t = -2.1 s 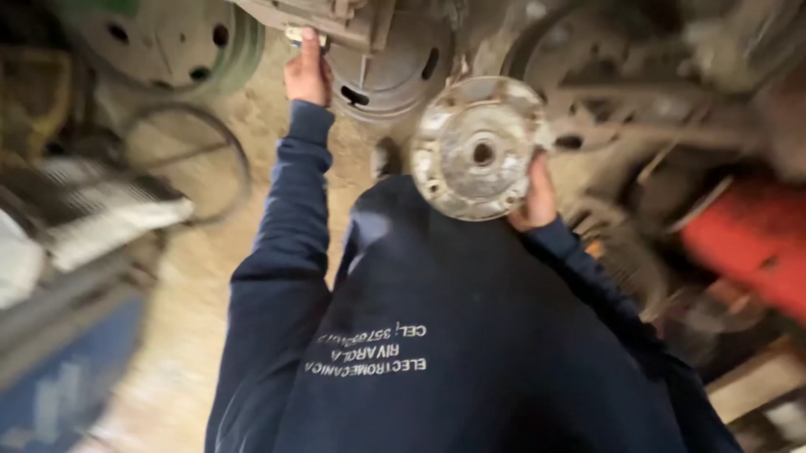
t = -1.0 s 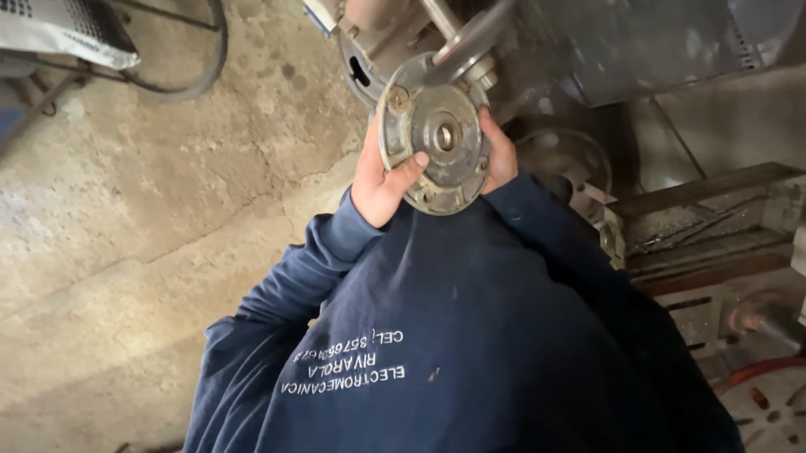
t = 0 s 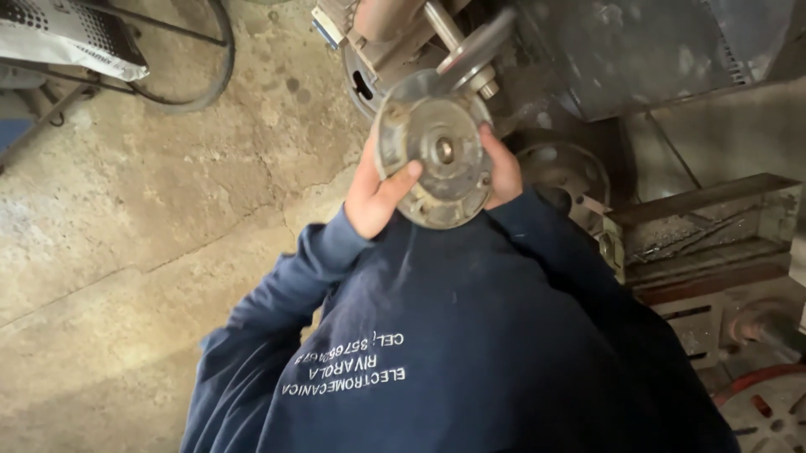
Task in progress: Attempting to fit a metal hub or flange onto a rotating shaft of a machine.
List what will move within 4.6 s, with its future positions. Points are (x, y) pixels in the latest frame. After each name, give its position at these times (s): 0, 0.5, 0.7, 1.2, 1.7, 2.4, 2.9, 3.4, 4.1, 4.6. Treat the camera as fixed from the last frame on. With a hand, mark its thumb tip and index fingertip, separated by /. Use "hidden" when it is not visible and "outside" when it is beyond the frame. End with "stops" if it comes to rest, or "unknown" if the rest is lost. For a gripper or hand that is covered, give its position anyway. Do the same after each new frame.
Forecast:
round metal flange with center hole: (437, 150) (454, 143) (455, 136) (454, 149) (465, 132) (454, 138) (475, 135) (474, 125) (441, 154) (445, 118)
left hand: (417, 167)/(399, 106) (435, 140)/(419, 80) (437, 126)/(430, 73) (431, 139)/(404, 77) (442, 115)/(419, 55) (429, 152)/(406, 65) (449, 141)/(431, 60) (448, 123)/(443, 47) (409, 153)/(405, 94) (433, 161)/(393, 81)
right hand: (485, 125)/(446, 117) (499, 132)/(466, 118) (502, 130)/(466, 116) (501, 143)/(469, 128) (514, 134)/(482, 120) (506, 137)/(474, 121) (526, 140)/(497, 120) (523, 140)/(496, 118) (478, 128)/(457, 115) (485, 104)/(457, 95)

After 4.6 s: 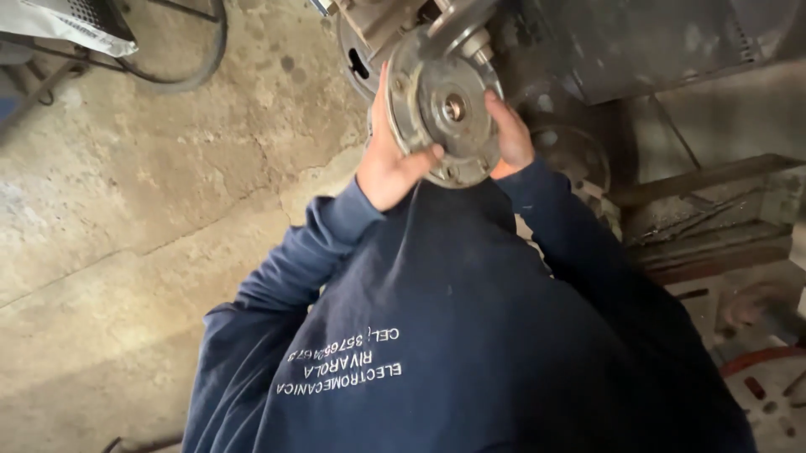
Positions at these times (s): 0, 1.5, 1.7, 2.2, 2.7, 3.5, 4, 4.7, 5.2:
round metal flange with center hole: (447, 108) (451, 119) (454, 130) (452, 106) (453, 115) (427, 146) (429, 125) (441, 112) (444, 106)
left hand: (435, 155)/(392, 70) (426, 154)/(401, 63) (430, 159)/(400, 65) (430, 129)/(404, 37) (422, 120)/(401, 28) (395, 154)/(387, 68) (435, 184)/(390, 97) (444, 158)/(397, 65) (430, 130)/(402, 41)
right hand: (489, 93)/(459, 83) (495, 120)/(469, 105) (496, 124)/(469, 104) (495, 116)/(465, 105) (497, 126)/(467, 111) (466, 125)/(452, 95) (462, 99)/(440, 88) (467, 92)/(433, 85) (472, 103)/(439, 99)

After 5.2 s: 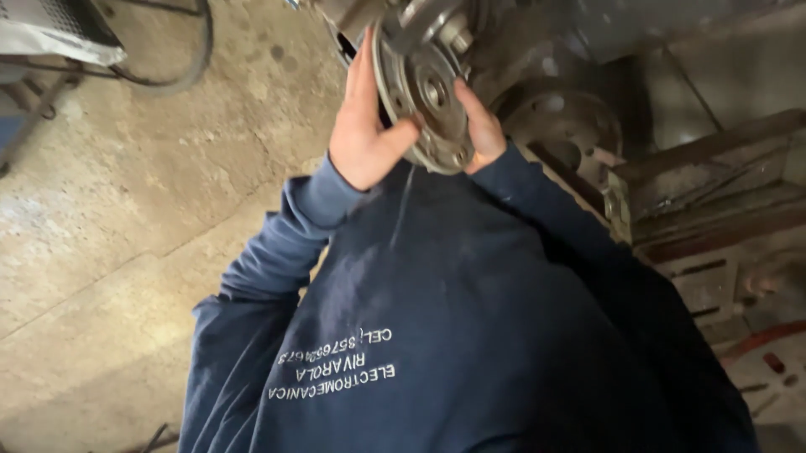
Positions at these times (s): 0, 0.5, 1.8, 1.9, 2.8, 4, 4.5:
round metal flange with center hole: (427, 93) (430, 113) (391, 114) (393, 114) (407, 100) (417, 93) (432, 64)
left hand: (410, 125)/(368, 30) (407, 142)/(370, 45) (349, 131)/(341, 51) (360, 140)/(334, 66) (404, 158)/(354, 73) (401, 128)/(357, 21) (407, 72)/outside
right hand: (459, 85)/(424, 83) (469, 101)/(438, 91) (418, 86)/(411, 58) (421, 82)/(409, 60) (437, 68)/(422, 49) (452, 71)/(430, 59) (468, 63)/(442, 51)

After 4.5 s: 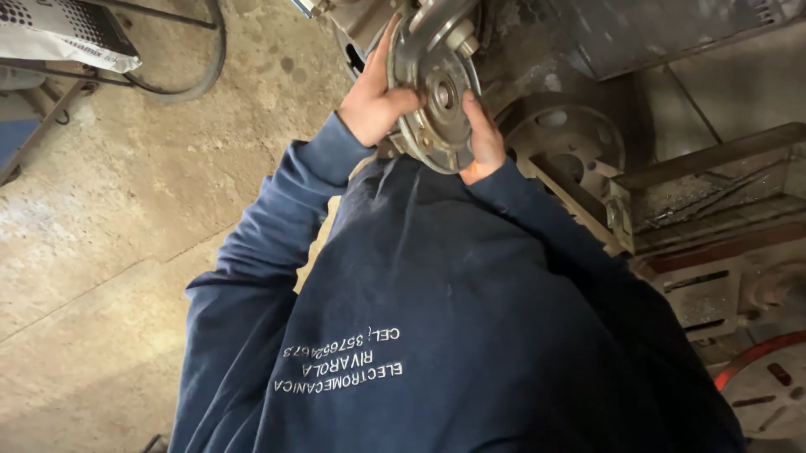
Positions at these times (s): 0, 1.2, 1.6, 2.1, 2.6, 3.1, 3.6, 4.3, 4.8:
round metal flange with center hole: (437, 94) (389, 148) (387, 138) (407, 136) (413, 120) (408, 121) (431, 138) (411, 135) (416, 123)
left hand: (414, 101)/(397, 12) (362, 159)/(345, 72) (376, 190)/(310, 106) (379, 171)/(323, 91) (373, 136)/(340, 53) (360, 130)/(345, 47) (382, 133)/(372, 59) (387, 172)/(356, 108) (390, 155)/(360, 86)
right hand: (471, 95)/(447, 83) (407, 112)/(393, 86) (400, 91)/(385, 75) (427, 91)/(412, 88) (445, 95)/(428, 81) (445, 102)/(431, 82) (470, 123)/(461, 104) (448, 128)/(451, 93) (455, 119)/(454, 89)

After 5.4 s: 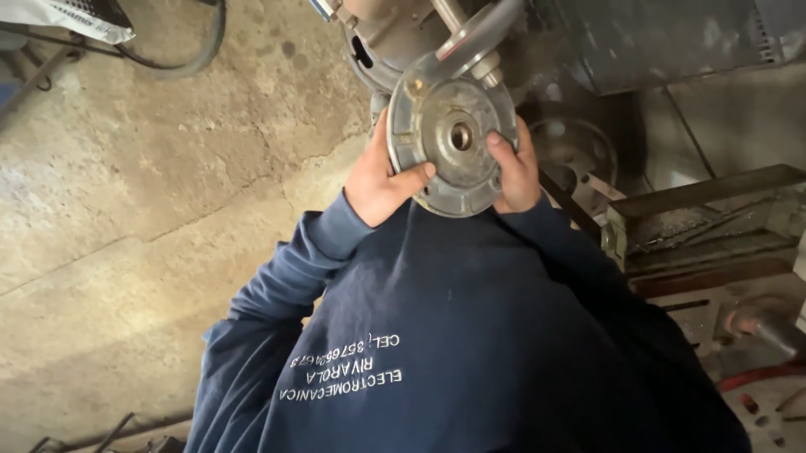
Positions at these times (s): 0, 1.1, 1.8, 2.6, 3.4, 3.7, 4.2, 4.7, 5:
round metal flange with center hole: (455, 136) (452, 117) (471, 92) (454, 117) (475, 91) (471, 92) (437, 118) (501, 95) (477, 88)
left hand: (430, 169)/(402, 93) (424, 139)/(416, 75) (441, 88)/(441, 47) (433, 141)/(428, 65) (447, 102)/(458, 51) (448, 112)/(459, 42) (412, 165)/(397, 82) (456, 141)/(457, 72) (439, 141)/(434, 69)
right hand: (492, 137)/(490, 107) (490, 128)/(491, 104) (510, 119)/(508, 90) (500, 137)/(495, 106) (516, 120)/(513, 90) (514, 119)/(513, 91) (484, 132)/(489, 91) (561, 130)/(577, 72) (536, 124)/(549, 62)

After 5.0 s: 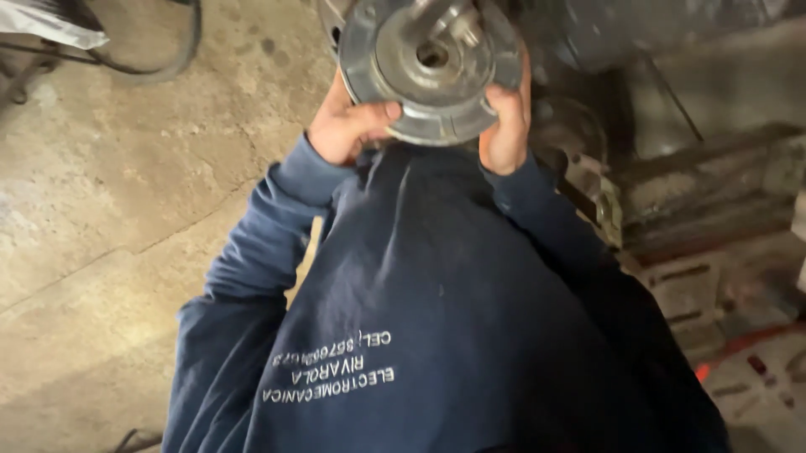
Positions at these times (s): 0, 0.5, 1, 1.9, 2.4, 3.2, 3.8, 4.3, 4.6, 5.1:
round metal flange with center hole: (432, 58) (450, 60) (418, 64) (420, 120) (445, 76) (427, 113) (430, 78) (419, 64) (414, 63) (435, 118)
left hand: (393, 115)/(384, 38) (420, 109)/(392, 35) (422, 132)/(376, 62) (363, 71)/(395, 62) (374, 46)/(396, 31) (348, 86)/(372, 55) (362, 18)/(390, 9) (351, 54)/(355, 21) (367, 92)/(346, 44) (379, 67)/(410, 50)
right hand: (496, 94)/(506, 28) (524, 87)/(517, 32) (510, 53)/(474, 15) (489, 130)/(466, 92) (508, 97)/(494, 66) (508, 81)/(466, 59) (492, 109)/(485, 75) (510, 74)/(482, 45) (509, 42)/(475, 13) (524, 54)/(473, 44)

